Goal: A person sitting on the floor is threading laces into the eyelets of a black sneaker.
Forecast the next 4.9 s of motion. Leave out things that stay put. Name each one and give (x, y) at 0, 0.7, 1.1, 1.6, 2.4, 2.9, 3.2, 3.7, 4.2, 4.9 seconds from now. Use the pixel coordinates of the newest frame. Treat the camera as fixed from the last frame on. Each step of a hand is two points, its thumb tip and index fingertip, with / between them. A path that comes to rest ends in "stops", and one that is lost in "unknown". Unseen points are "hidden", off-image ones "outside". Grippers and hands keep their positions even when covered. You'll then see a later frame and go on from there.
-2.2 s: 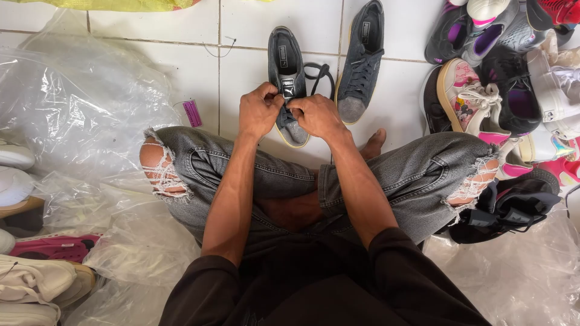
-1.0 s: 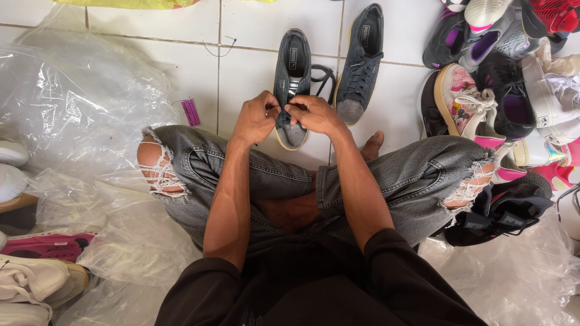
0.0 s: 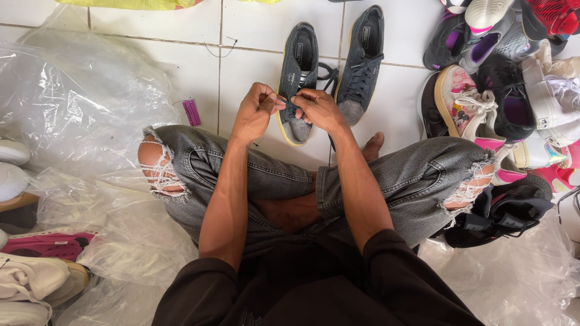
left hand: (271, 95)/(275, 97) (283, 101)/(277, 107) (269, 101)/(274, 101) (269, 100)/(273, 101) (279, 102)/(279, 106) (270, 104)/(275, 106) (272, 102)/(274, 98) (276, 100)/(278, 102) (265, 90)/(269, 94) (269, 81)/(265, 91)
right hand: (295, 100)/(292, 106) (294, 109)/(288, 106) (292, 100)/(285, 97) (290, 104)/(285, 101) (288, 102)/(285, 100) (288, 103)/(284, 99) (291, 102)/(286, 98) (290, 97)/(287, 99) (289, 97)/(285, 96) (293, 102)/(285, 94)

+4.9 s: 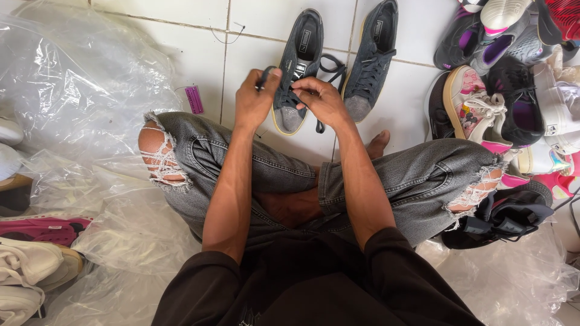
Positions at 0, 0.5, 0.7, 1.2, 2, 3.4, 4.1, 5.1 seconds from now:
dark flat shoelace: (286, 92) (288, 97) (286, 95) (274, 88) (297, 99) (292, 99) (293, 95) (287, 95)
left hand: (277, 72)/(272, 82) (269, 81)/(272, 86) (265, 77)/(269, 81) (241, 66)/(247, 67) (277, 93)/(273, 103) (268, 96)/(281, 93) (277, 89)/(275, 102) (261, 90)/(260, 86)
right hand: (300, 95)/(292, 86) (303, 92)/(295, 86) (303, 92)/(295, 85) (304, 91)/(294, 86) (326, 94)/(319, 96) (309, 102)/(307, 98) (307, 89)/(302, 81) (302, 97)/(297, 89)

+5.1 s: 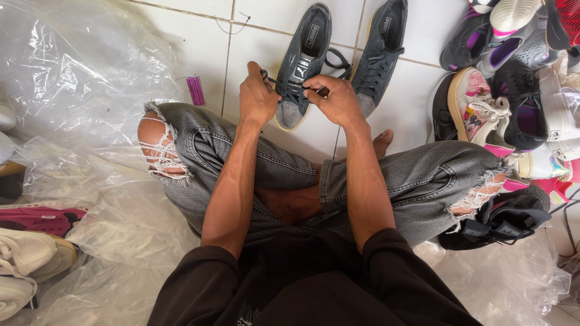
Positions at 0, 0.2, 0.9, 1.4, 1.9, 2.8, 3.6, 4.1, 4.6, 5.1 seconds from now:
dark flat shoelace: (293, 90) (292, 90) (290, 89) (287, 85) (289, 89) (285, 87) (292, 89) (293, 88) (302, 90) (312, 90)
left hand: (266, 83)/(265, 80) (272, 78)/(269, 77) (270, 80)/(268, 78) (264, 66)/(261, 67) (279, 80)/(277, 84) (257, 74)/(258, 74) (282, 85)/(284, 85) (279, 87)/(287, 82) (288, 75)/(299, 78) (301, 88)/(308, 82)
right hand: (307, 92)/(303, 84) (303, 93)/(299, 84) (303, 94)/(298, 82) (305, 89)/(296, 81) (311, 92)/(297, 67) (313, 93)/(298, 71) (312, 87)/(301, 67) (311, 84)/(302, 68) (311, 70)/(306, 64) (340, 79)/(323, 76)

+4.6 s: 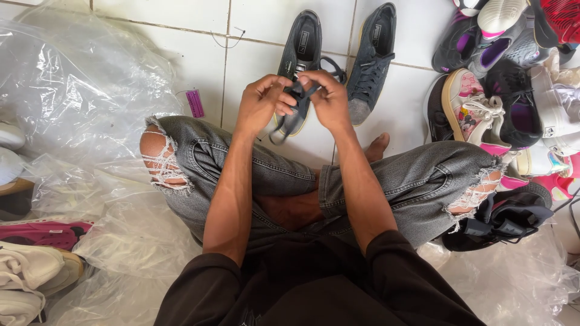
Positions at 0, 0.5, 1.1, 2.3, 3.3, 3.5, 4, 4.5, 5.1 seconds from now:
dark flat shoelace: (295, 98) (306, 97) (294, 96) (281, 80) (296, 88) (297, 88) (298, 88) (296, 87) (298, 95)
left hand: (281, 85)/(292, 87) (295, 96)/(302, 91) (276, 80)/(280, 81) (238, 69)/(241, 66) (282, 82)/(286, 73) (291, 89)/(295, 87) (294, 91)/(297, 88) (289, 92)/(292, 91) (291, 97)/(298, 93)
right hand: (304, 78)/(299, 73) (332, 86)/(316, 84) (305, 85)/(304, 79) (309, 85)/(309, 76) (301, 92)/(303, 83) (301, 93)/(303, 83) (301, 90)/(302, 82) (299, 77)/(316, 77) (303, 87)/(311, 84)

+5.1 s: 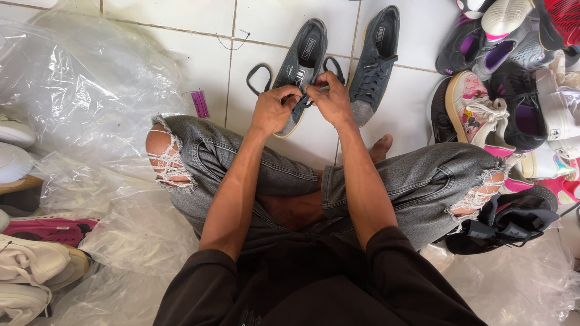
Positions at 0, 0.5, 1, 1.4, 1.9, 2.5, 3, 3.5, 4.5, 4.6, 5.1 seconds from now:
dark flat shoelace: (303, 96) (305, 100) (302, 101) (306, 103) (311, 102) (320, 95) (309, 100) (314, 96) (312, 99) (311, 99) (322, 94)
left hand: (296, 98)/(303, 94) (298, 102)/(302, 98) (307, 101)/(307, 101) (303, 100)/(304, 104) (303, 100)/(304, 106) (302, 97)/(301, 99) (299, 100)/(304, 105) stops
right hand: (307, 89)/(316, 85) (307, 92)/(312, 89) (306, 107)/(307, 103) (314, 107)/(311, 105) (324, 96)/(324, 99) (354, 73)/(358, 81) (306, 106)/(308, 106) (320, 85)/(319, 91) (310, 107)/(314, 111) (310, 104)/(316, 109) (336, 88)/(328, 93)

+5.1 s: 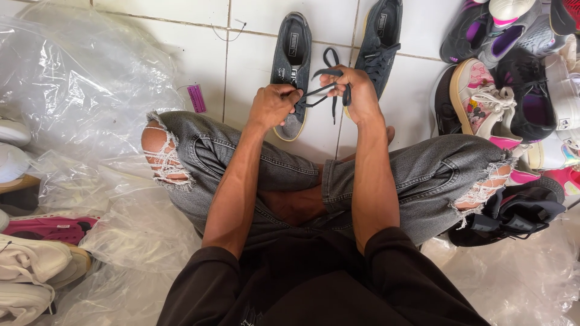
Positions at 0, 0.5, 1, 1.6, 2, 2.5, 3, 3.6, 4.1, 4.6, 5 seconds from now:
dark flat shoelace: (321, 87) (313, 86) (310, 88) (313, 91) (312, 91) (312, 89) (313, 90) (320, 91) (313, 83) (295, 80) (290, 83)
left hand: (298, 96)/(302, 99) (295, 80)/(297, 86) (291, 89)/(300, 83) (299, 89)/(301, 93) (286, 91)/(298, 89) (276, 92)/(294, 81) (275, 90)/(292, 80) (310, 104)/(311, 94) (300, 84)/(305, 80) (287, 71)/(295, 73) (270, 61)/(285, 69)
right hand: (335, 80)/(327, 85) (311, 100)/(311, 87) (310, 99)/(308, 96) (315, 93)/(321, 99) (308, 99)/(306, 97) (305, 96)/(306, 95) (304, 93)/(306, 94) (329, 62)/(316, 63) (342, 53)/(326, 50) (293, 95)/(294, 91) (307, 87)/(302, 83)

